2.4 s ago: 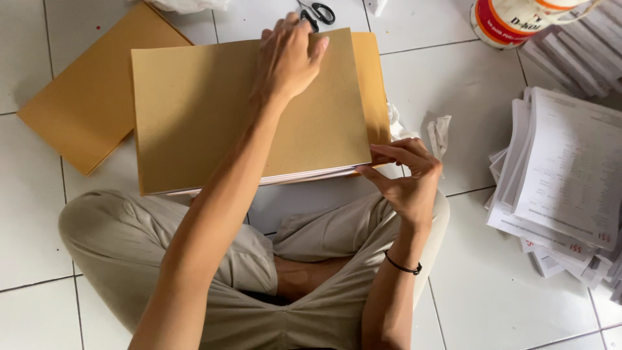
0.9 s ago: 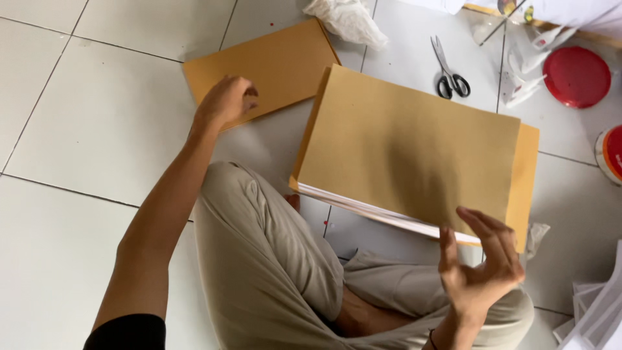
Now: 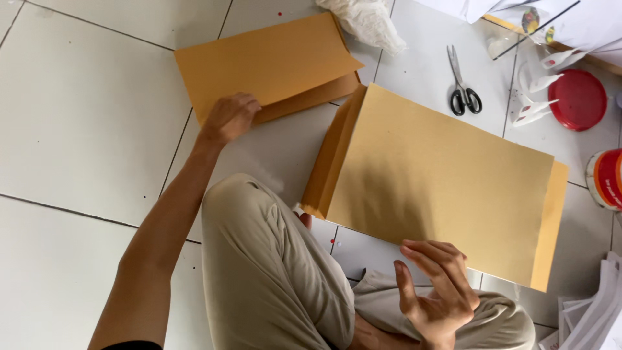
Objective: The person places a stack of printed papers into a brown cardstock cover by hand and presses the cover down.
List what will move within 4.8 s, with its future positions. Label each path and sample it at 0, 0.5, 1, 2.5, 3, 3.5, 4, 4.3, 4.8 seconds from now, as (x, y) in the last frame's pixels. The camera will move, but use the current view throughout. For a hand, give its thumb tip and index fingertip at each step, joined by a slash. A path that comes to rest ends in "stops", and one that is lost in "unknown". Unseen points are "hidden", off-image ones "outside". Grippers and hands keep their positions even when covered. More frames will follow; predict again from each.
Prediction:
orange-brown cardstock cover sheet: (269, 66) (428, 66) (548, 233) (474, 205) (469, 204) (465, 203) (462, 197) stops
left hand: (260, 111)/(253, 119) (439, 162)/(428, 174) outside/(485, 320) (352, 179)/(344, 161) (355, 185)/(344, 164) (353, 182)/(343, 162) (350, 180)/(341, 161) (351, 180)/(341, 161) (347, 214)/(346, 177)
right hand: (401, 263)/(404, 259) (489, 317)/(497, 266) (567, 302)/(572, 303) (545, 286)/(569, 276) (535, 284)/(545, 286) (540, 279)/(546, 283) (545, 280)/(549, 275) (545, 278)/(553, 268) (534, 277)/(562, 272)

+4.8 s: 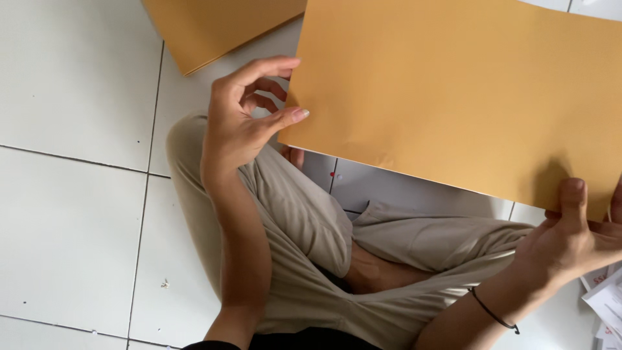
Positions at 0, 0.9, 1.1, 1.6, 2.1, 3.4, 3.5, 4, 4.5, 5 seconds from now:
orange-brown cardstock cover sheet: (465, 89) (449, 89) (452, 92) (468, 90) (456, 82) (469, 73) (470, 71) (471, 83) (475, 90) (484, 95)
left hand: (305, 117)/(298, 69) (300, 117)/(301, 83) (306, 109)/(302, 86) (318, 100)/(309, 79) (309, 99)/(300, 77) (316, 91)/(313, 70) (315, 96)/(311, 72) (447, 72)/outside (501, 14)/(495, 7) (502, 15)/(498, 11)
right hand: (571, 185)/(617, 176) (578, 186)/(593, 187) (583, 185)/(590, 198) (579, 189)/outside (580, 184)/(620, 175) (327, 115)/(335, 53) (381, 111)/(407, 50) (490, 118)/(545, 65) (486, 122)/(545, 68) (539, 170)/(599, 128)

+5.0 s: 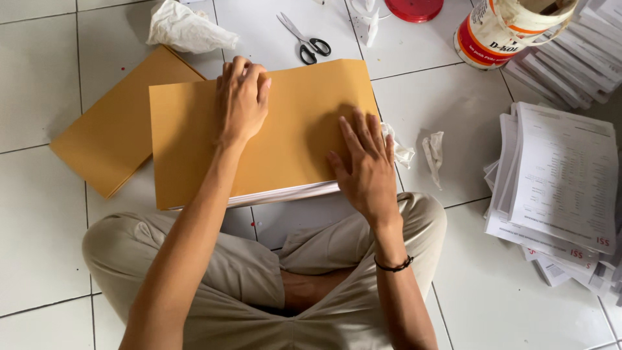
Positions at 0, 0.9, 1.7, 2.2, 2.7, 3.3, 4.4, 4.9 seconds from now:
orange-brown cardstock cover sheet: (267, 133) (363, 111) stops
stack of printed papers with brown backing: (564, 175) (560, 174) (565, 225) (572, 284) (410, 290) (346, 290) (288, 126) (296, 121)
left hand: (268, 88)/(263, 87) (403, 144)/(406, 138) (432, 236)/(434, 193) (419, 299)/(434, 260) (191, 342)/(223, 317) outside/(175, 301) (191, 135)/(170, 141) (165, 105)/(155, 83)
right hand: (332, 161)/(342, 124) (533, 229)/(524, 233) unknown

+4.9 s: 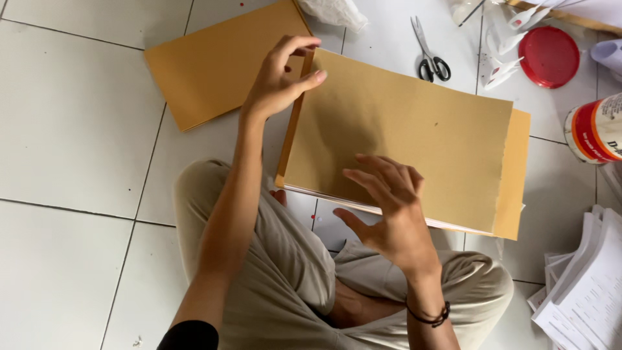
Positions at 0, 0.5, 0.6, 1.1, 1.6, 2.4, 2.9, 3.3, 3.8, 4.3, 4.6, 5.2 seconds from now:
stack of printed papers with brown backing: (400, 138) (351, 135) (346, 135) (335, 140) (337, 141) (337, 139) (370, 137) (385, 145) (388, 148) (389, 147) (388, 148) (396, 149)
left hand: (324, 83)/(322, 55) (323, 71)/(324, 67) (324, 70)/(321, 68) (322, 70)/(321, 73) (321, 69)/(319, 73) (317, 66)/(315, 72) (316, 64)/(307, 74) (319, 68)/(314, 73) (319, 71)/(296, 83) (318, 74)/(291, 85) (315, 74)/(307, 80) (318, 75)/(305, 61)
right hand: (340, 215)/(350, 180) (312, 196)/(317, 161) (311, 196)/(316, 161) (304, 200)/(313, 159) (304, 199)/(314, 157) (292, 196)/(306, 155) (452, 206)/(501, 190) (465, 226)/(494, 213) (449, 235)/(497, 213) (446, 235)/(495, 213) (446, 233)/(494, 212) (452, 236)/(499, 213)

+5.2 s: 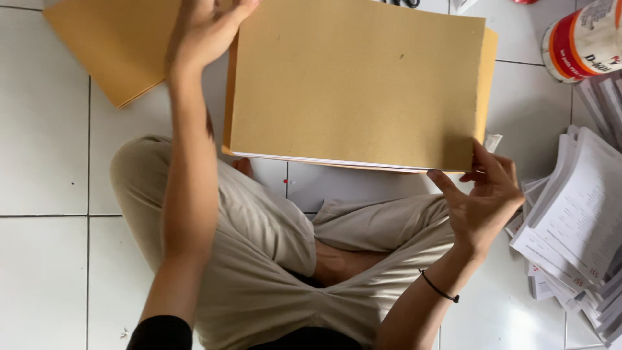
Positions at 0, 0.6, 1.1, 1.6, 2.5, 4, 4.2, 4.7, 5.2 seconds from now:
stack of printed papers with brown backing: (358, 83) (351, 79) (353, 80) (351, 81) (358, 82) (324, 158) stops
orange-brown cardstock cover sheet: (117, 44) (117, 44) (117, 44) (117, 44) (117, 44) outside outside outside (472, 93)
left hand: outside (483, 29)/(467, 14) (463, 18)/(445, 22) (466, 16)/(445, 22) (412, 24)/outside (145, 77)/(154, 80) (110, 58)/(123, 47) (257, 141)/(271, 137) (318, 144)/(302, 98)
right hand: (430, 175)/(478, 144) (448, 174)/(484, 155) (453, 174)/(482, 159) (448, 174)/(479, 161) (443, 175)/(478, 158) (226, 157)/(228, 142) (254, 173)/(254, 160) (369, 205)/(385, 86) (483, 154)/(510, 138)

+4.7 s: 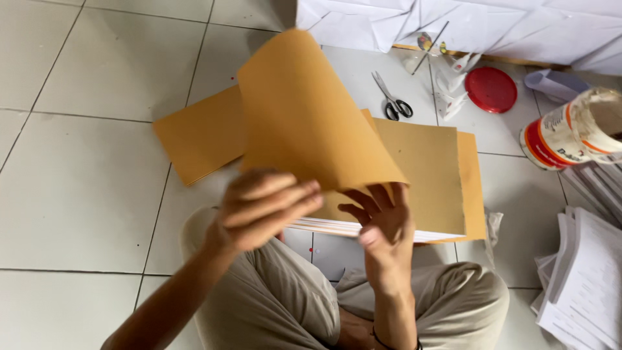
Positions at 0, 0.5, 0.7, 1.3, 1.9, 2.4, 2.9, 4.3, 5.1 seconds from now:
orange-brown cardstock cover sheet: (311, 122) (432, 173) (397, 173) (383, 172) (381, 172) (379, 169) (378, 167) (376, 167) (384, 176)
left hand: (307, 198)/(314, 196) (338, 210)/(327, 179) (296, 158)/(287, 151) (292, 168)/(286, 160) (293, 164)/(285, 160) (296, 161)/(283, 157) (294, 161)/(283, 158) (289, 159)/(277, 148) (348, 128)/(343, 127)
right hand: (371, 235)/(379, 171) (462, 221)/(481, 210) (434, 216)/(451, 207) (425, 223)/(464, 211) (351, 239)/(365, 214) (339, 227)/(341, 208) (338, 226)/(339, 213) (348, 225)/(350, 216) (351, 227)/(353, 217)

